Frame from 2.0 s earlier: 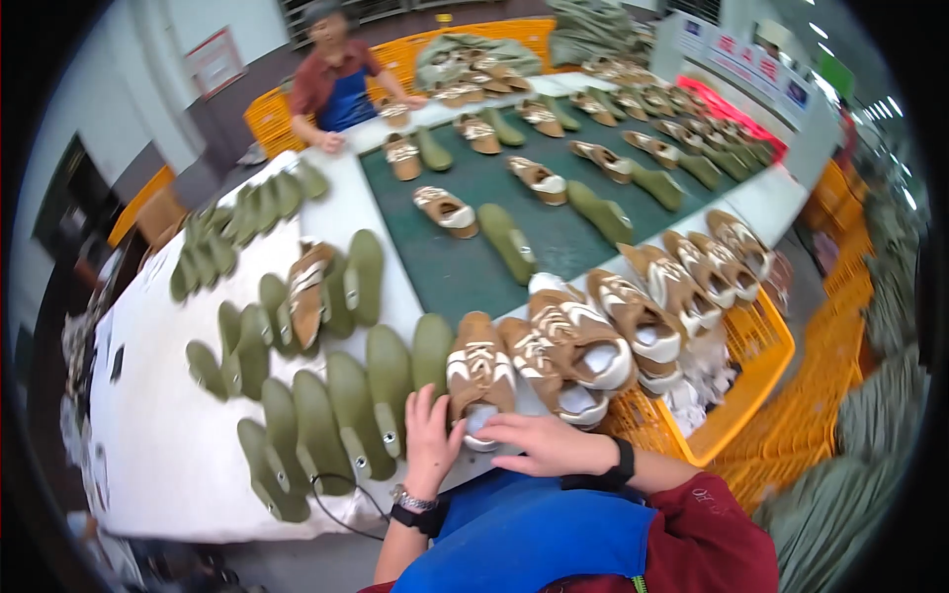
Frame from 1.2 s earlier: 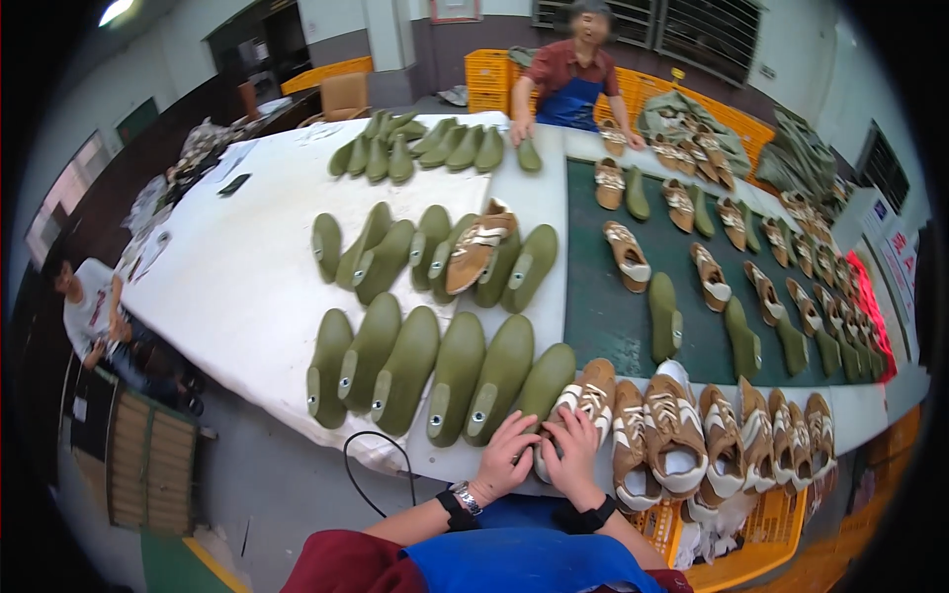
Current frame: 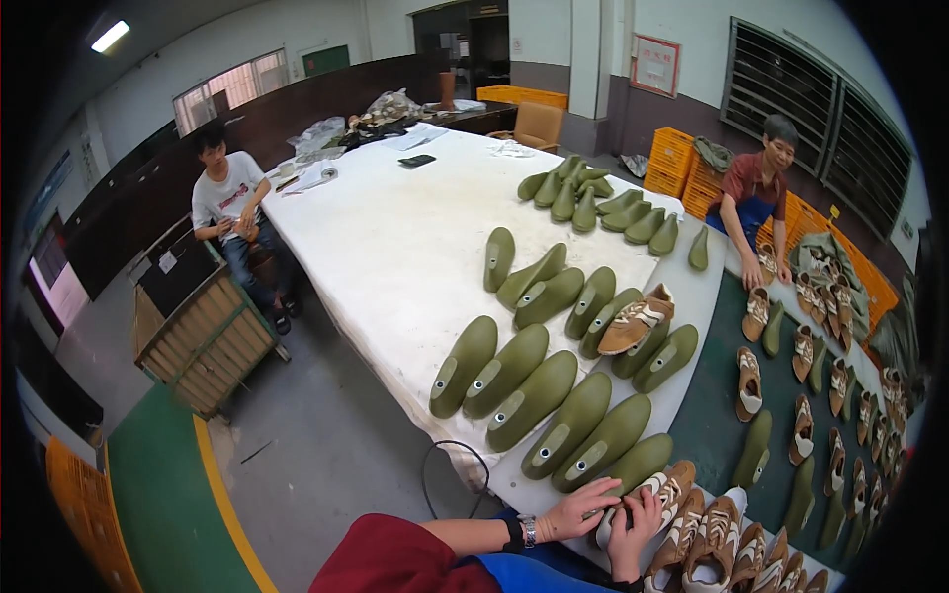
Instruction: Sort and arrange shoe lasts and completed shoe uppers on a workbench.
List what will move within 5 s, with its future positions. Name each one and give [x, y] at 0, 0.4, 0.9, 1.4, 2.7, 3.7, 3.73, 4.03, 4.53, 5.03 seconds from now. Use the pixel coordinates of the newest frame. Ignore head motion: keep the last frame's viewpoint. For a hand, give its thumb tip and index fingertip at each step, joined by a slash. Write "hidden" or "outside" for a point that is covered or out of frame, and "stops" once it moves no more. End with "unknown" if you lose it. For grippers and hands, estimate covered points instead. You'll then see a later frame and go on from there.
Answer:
green plastic shoe last: [638, 464] [638, 464] [638, 464] [638, 464] [638, 464] [630, 474] [629, 474] [692, 506] [735, 401] [700, 414]
left hand: [600, 513]/[618, 496] [602, 511]/[620, 495] [601, 512]/[618, 498] [602, 515]/[620, 499] [562, 469]/[572, 437] [558, 443]/[570, 429] [558, 443]/[570, 429] [559, 444]/[572, 432] [553, 446]/[567, 435] [549, 444]/[561, 433]
right hand: [618, 515]/[625, 504] [623, 513]/[628, 502] [623, 515]/[628, 504] [624, 513]/[631, 502] [607, 513]/[612, 502] [584, 507]/[600, 495] [591, 509]/[605, 498] [730, 516]/[732, 509] [738, 415]/[740, 408] [691, 441]/[689, 433]

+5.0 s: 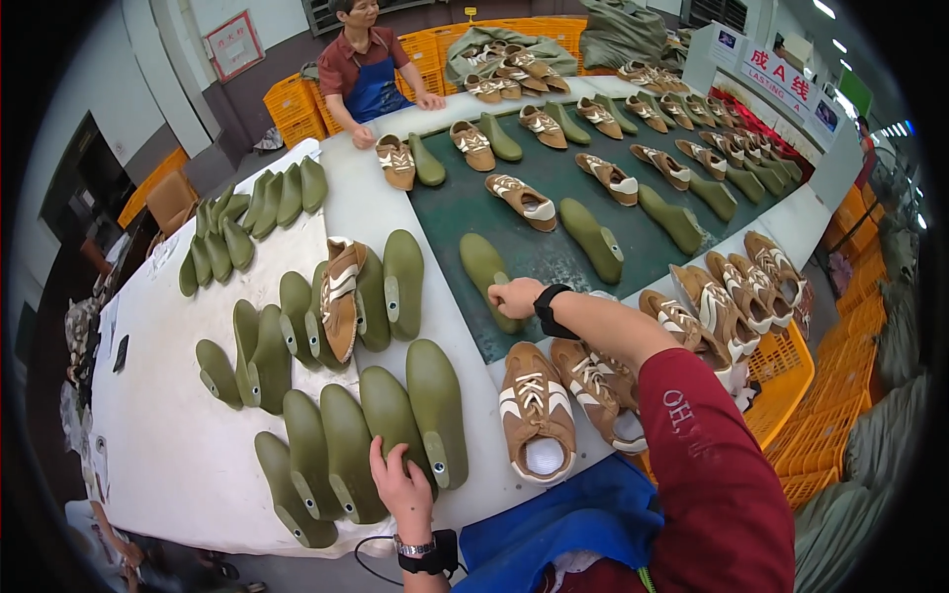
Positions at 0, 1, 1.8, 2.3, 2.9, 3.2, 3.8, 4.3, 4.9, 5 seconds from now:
green plastic shoe last: [488, 279] [530, 285] stops
brown and white shoe upper: [614, 371] [638, 362] [532, 441] [558, 426] [480, 201] [446, 234] [481, 245] stops
left hand: [408, 465]/[402, 448] [399, 457]/[392, 442] [412, 415]/[427, 405] [422, 417]/[420, 404] [454, 427]/[436, 409] [455, 439]/[439, 421] [451, 433]/[438, 416] [444, 428]/[429, 411] unknown
right hand: [506, 307]/[497, 303] [663, 416]/[660, 396] [617, 388]/[585, 394] [655, 376]/[632, 389] [513, 186]/[511, 193] [463, 245]/[468, 238] [439, 245]/[424, 237] [492, 187]/[468, 195] [597, 386]/[547, 346] [502, 374]/[487, 339]

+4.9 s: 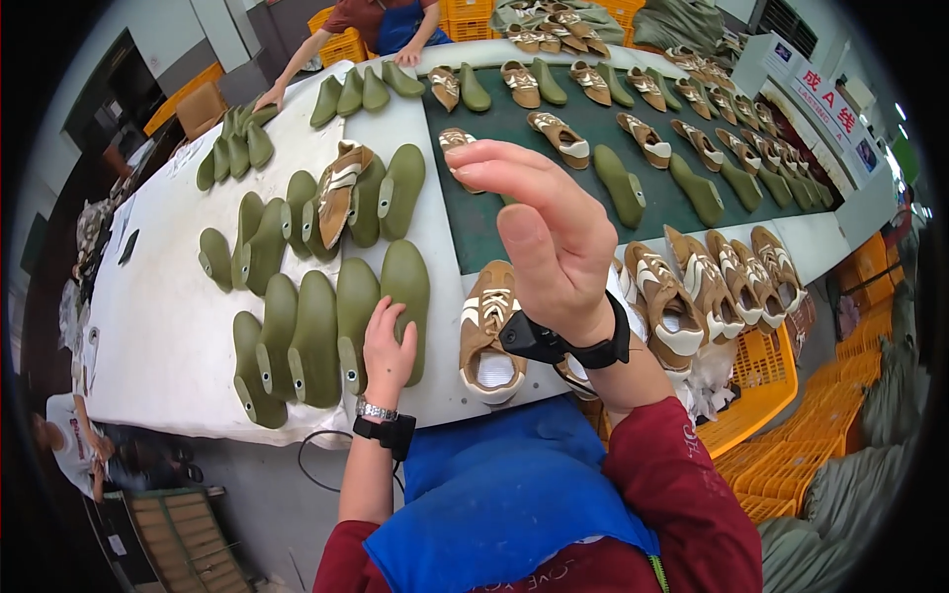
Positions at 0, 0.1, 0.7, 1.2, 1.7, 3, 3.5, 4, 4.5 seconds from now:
green plastic shoe last: [406, 301] [406, 301] [418, 305] [426, 299] stops
brown and white shoe upper: [340, 191] [340, 191] [340, 191] [340, 191] [340, 191] [346, 190] [451, 396] [470, 389] [511, 396]
right hand: [497, 216]/[458, 174] [437, 227]/[430, 193] [492, 406]/[473, 378] [472, 400]/[468, 384] [476, 395]/[471, 380] [474, 396]/[471, 378] [531, 365]/[519, 351] [549, 347]/[528, 356] [577, 326]/[549, 342]

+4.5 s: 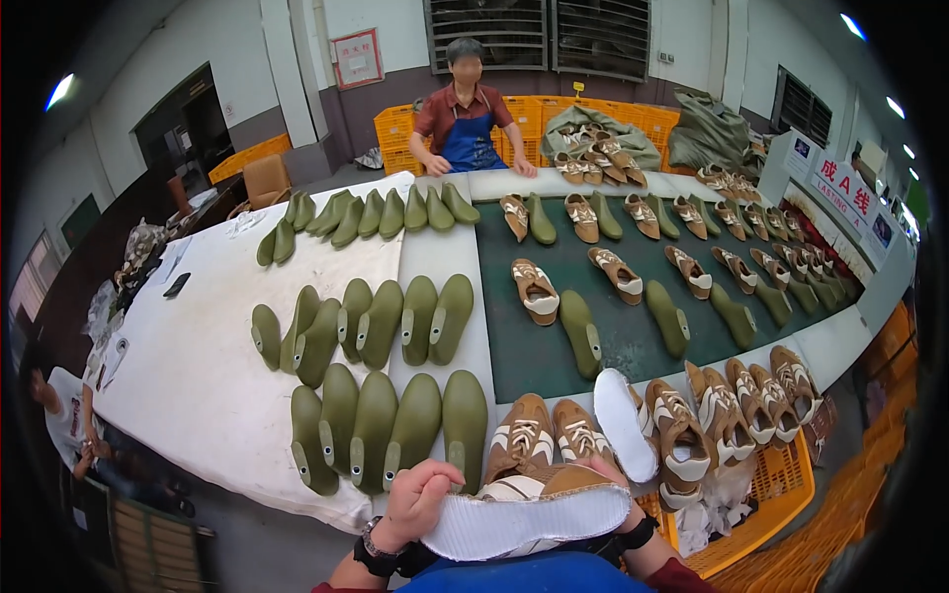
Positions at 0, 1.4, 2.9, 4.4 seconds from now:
brown and white shoe upper: [528, 511] [438, 483] [712, 412] [711, 400]
left hand: [446, 478]/[458, 477] [410, 452]/[396, 413] [473, 459]/[468, 435] [470, 451]/[473, 430]
right hand: [593, 456]/[567, 469] [477, 567]/[484, 545] [724, 459]/[723, 446] [441, 485]/[437, 460]

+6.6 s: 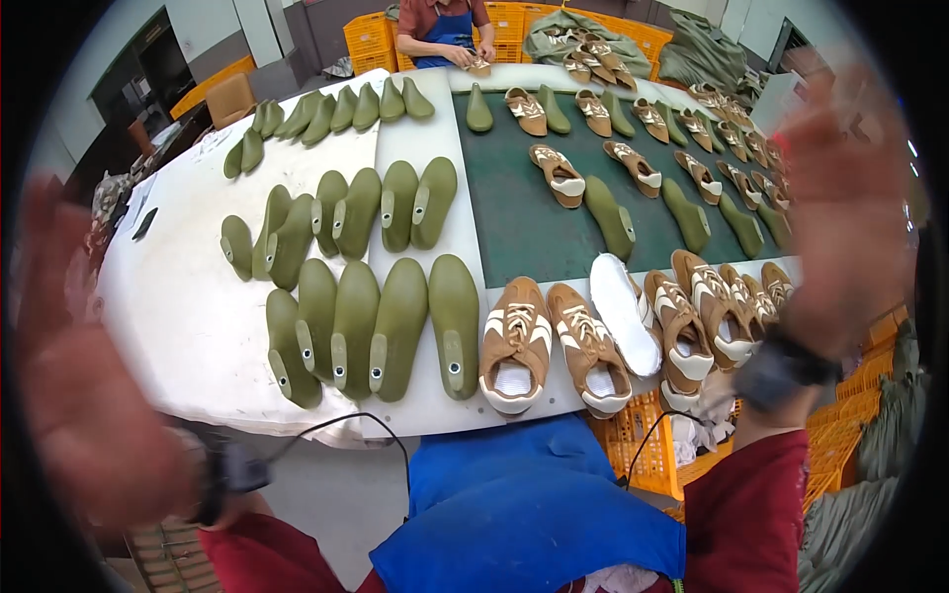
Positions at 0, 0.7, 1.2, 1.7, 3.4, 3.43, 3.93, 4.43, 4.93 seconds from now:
green plastic shoe last: [454, 325] [471, 319] [531, 185] [532, 219] [535, 223] [535, 223] [538, 223] [555, 225] [555, 225]
right hand: [697, 179]/[650, 144] [475, 359]/[475, 347] [537, 188]/[537, 185] [535, 242]/[533, 238] [545, 264]/[538, 243] [545, 264]/[538, 243] [549, 264]/[541, 243] [599, 324]/[589, 297] [628, 397]/[631, 361]

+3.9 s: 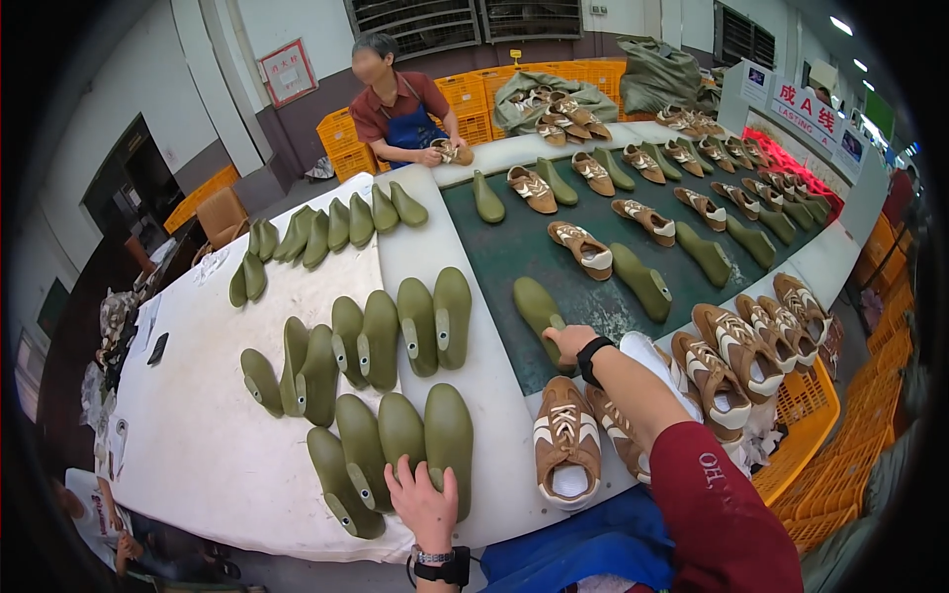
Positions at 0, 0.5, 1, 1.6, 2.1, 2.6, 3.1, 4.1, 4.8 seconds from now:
brown and white shoe upper: [566, 440] [566, 440] [566, 440] [566, 440] [566, 440] [558, 434] [518, 435] [495, 422] [448, 393]
brown and white shoe upper: [618, 433] [618, 433] [618, 433] [618, 433] [618, 433] [618, 433] [618, 433] [558, 465] [518, 445]
left hand: [445, 475]/[422, 467] [444, 473]/[421, 465] [446, 473]/[418, 457] outside/[739, 561] outside/[735, 577] [617, 478]/[614, 439] [571, 476]/[563, 451] [537, 471]/[533, 439] [480, 429]/[492, 413]
right hand: [563, 358]/[549, 339] [628, 419]/[613, 395] [670, 461]/[664, 429] [675, 442]/[672, 420] [678, 438]/[678, 414] [664, 441]/[661, 409] [657, 439]/[649, 407] [559, 475]/[560, 427] [553, 518]/[553, 489]

